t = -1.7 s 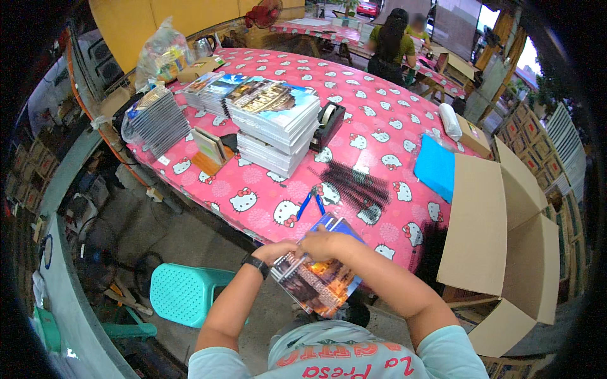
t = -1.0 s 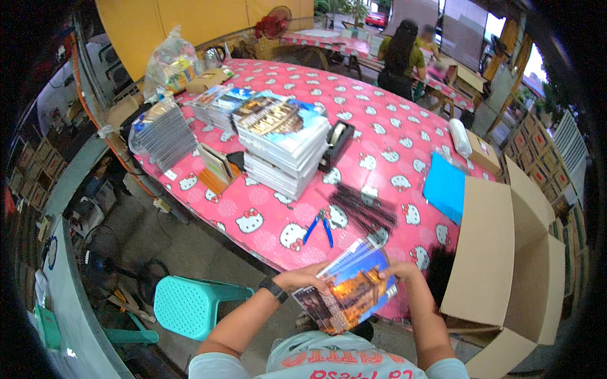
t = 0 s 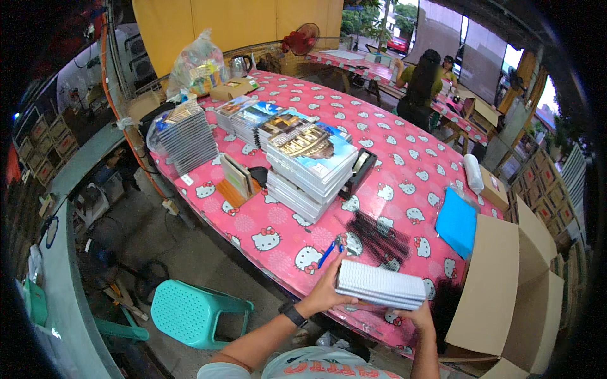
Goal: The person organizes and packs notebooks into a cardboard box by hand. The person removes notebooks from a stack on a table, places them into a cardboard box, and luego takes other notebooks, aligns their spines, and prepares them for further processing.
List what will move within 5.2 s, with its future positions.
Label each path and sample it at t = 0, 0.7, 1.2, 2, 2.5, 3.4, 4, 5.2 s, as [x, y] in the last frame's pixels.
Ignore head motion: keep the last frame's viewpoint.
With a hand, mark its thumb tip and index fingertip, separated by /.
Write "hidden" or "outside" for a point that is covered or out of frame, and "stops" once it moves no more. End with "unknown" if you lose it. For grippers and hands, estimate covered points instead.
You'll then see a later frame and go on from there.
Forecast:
bundle of blue and orange castle-cover notebooks: [380, 285] [367, 253] [310, 126] [327, 139] stops
bundle of blue and orange castle-cover notebooks: hidden hidden hidden hidden [515, 343] [475, 341] [475, 348] [480, 344]
left hand: [358, 301]/[343, 250] [349, 227]/[334, 200] [234, 241]/[219, 228] [326, 233]/[317, 215] [491, 311]/[495, 297] [489, 370]/[503, 350] [487, 370]/[501, 352] [493, 372]/[509, 353]
right hand: [392, 315]/[404, 286] [405, 266]/[400, 247] [341, 121]/[337, 125] [481, 176]/[484, 142] [542, 324]/[544, 312] [477, 329]/[481, 315] [475, 334]/[475, 325] [474, 332]/[476, 328]

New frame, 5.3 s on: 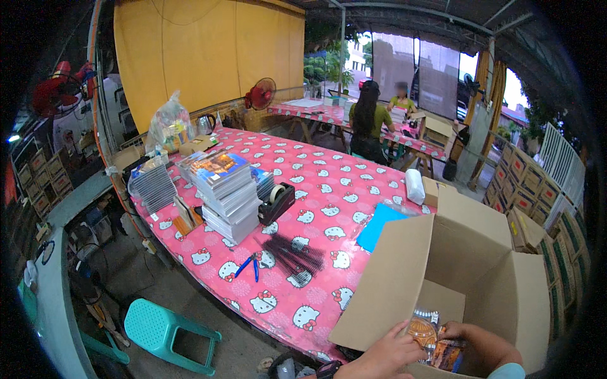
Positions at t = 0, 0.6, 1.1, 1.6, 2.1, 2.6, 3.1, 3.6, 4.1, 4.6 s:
bundle of blue and orange castle-cover notebooks: [448, 354] [509, 294] [362, 253] [214, 135] [226, 159] stops
left hand: outside/[431, 356] [413, 378]/[432, 358] [353, 293]/[332, 247] [197, 136]/[203, 138] [214, 149]/[215, 158] [251, 157]/[247, 148] outside/[419, 362] [399, 378]/[420, 363] stops
right hand: [434, 341]/[441, 338] [515, 292]/[538, 274] [350, 283]/[381, 212] [406, 286]/[415, 252] [432, 295]/[438, 277] [431, 284]/[434, 267] [439, 311]/[446, 312] [408, 325]/[407, 317] [397, 319]/[398, 312] [412, 327]/[415, 314]

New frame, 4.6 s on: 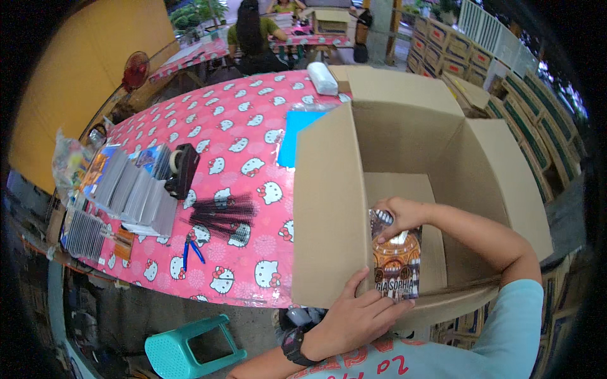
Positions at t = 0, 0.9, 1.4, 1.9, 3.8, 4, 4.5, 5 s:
bundle of Hagia Sophia notebooks: [396, 256] [406, 249] [407, 274] hidden [142, 262] stops
bundle of Hagia Sophia notebooks: hidden [371, 234] hidden hidden hidden hidden [410, 254] [429, 103]
left hand: [389, 317]/[409, 300] [385, 322]/[408, 305] [394, 317]/[412, 290] [356, 296]/[330, 219] [203, 301]/[191, 298] [198, 288]/[186, 283] [198, 248]/[186, 239] [252, 238]/[211, 176]
right hand: [381, 241]/[379, 223] [406, 224]/[394, 217] [438, 240]/[410, 202] unknown

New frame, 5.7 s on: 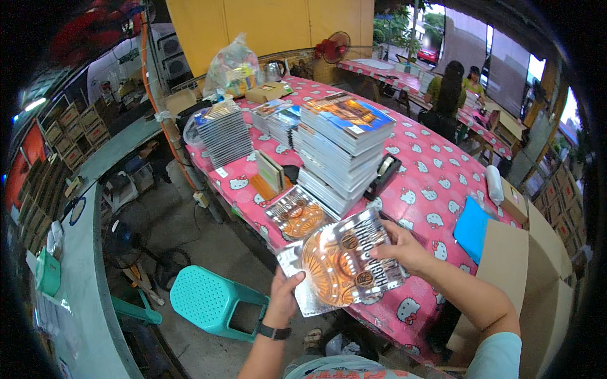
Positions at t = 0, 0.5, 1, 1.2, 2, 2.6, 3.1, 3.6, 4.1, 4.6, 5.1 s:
bundle of Hagia Sophia notebooks: [342, 262] [310, 251] [306, 205] [307, 205] [309, 211] stops
large open cardboard box: [517, 289] [517, 289] [517, 289] [523, 310] [499, 341] [526, 320] [523, 246] [530, 239] stops
left hand: [302, 271]/[289, 249] [291, 252]/[291, 239] [288, 200]/[288, 205] [283, 201]/[275, 204] [325, 180]/[329, 171] [330, 186]/[335, 182] [310, 186]/[313, 180] [269, 160]/[269, 154] [241, 170]/[241, 168] [240, 177]/[240, 175] [237, 179]/[237, 177]
right hand: [372, 255]/[368, 227] [345, 216]/[339, 170] [519, 323]/[534, 293] [485, 367]/[512, 348] outside [524, 334]/[532, 334] [512, 239]/[526, 234] [358, 300]/[348, 302] unknown

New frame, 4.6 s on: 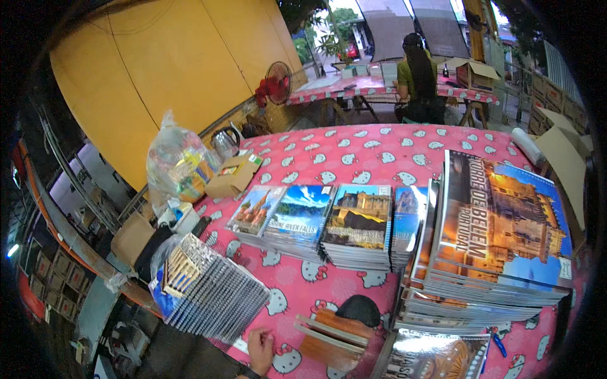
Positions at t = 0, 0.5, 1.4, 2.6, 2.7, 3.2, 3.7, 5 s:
wooden stand with gray upright boards: [334, 339] [334, 339] [334, 339] [334, 339] [334, 339] [334, 339] [334, 339] [290, 354]
left hand: [274, 335]/[272, 330] [272, 340]/[269, 335] [281, 331]/[277, 325] [284, 328]/[281, 323] [283, 327]/[281, 324] [280, 322]/[281, 323] [288, 328]/[282, 317] [278, 356]/[278, 338]

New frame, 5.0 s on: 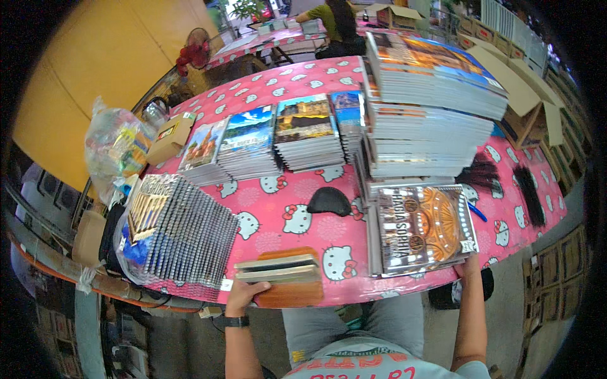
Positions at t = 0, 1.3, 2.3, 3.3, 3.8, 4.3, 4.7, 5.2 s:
bundle of Hagia Sophia notebooks: [408, 271] [408, 271] [408, 271] [352, 293] [311, 231] [313, 234] [320, 213] [321, 213]
bundle of Hagia Sophia notebooks: [424, 227] [424, 227] [424, 227] [350, 250] [308, 191] [310, 189] [317, 171] [315, 169]
wooden stand with gray upright boards: [281, 276] [334, 318] [511, 220] stops
small black rounded pad: [329, 201] [329, 201] [325, 202] [246, 208] stops
left hand: [269, 285]/[262, 267] [306, 324]/[299, 303] [316, 217]/[310, 197] [285, 270]/[299, 257] [253, 209]/[271, 203] [290, 246]/[274, 226] [297, 228]/[276, 207] [292, 227]/[272, 205]
right hand: [469, 238]/[454, 232] [463, 317]/[463, 281] [496, 239]/[498, 232] [410, 245]/[387, 244] [366, 192]/[342, 192] [344, 264]/[344, 245] [343, 246]/[346, 217] [515, 226]/[527, 203]

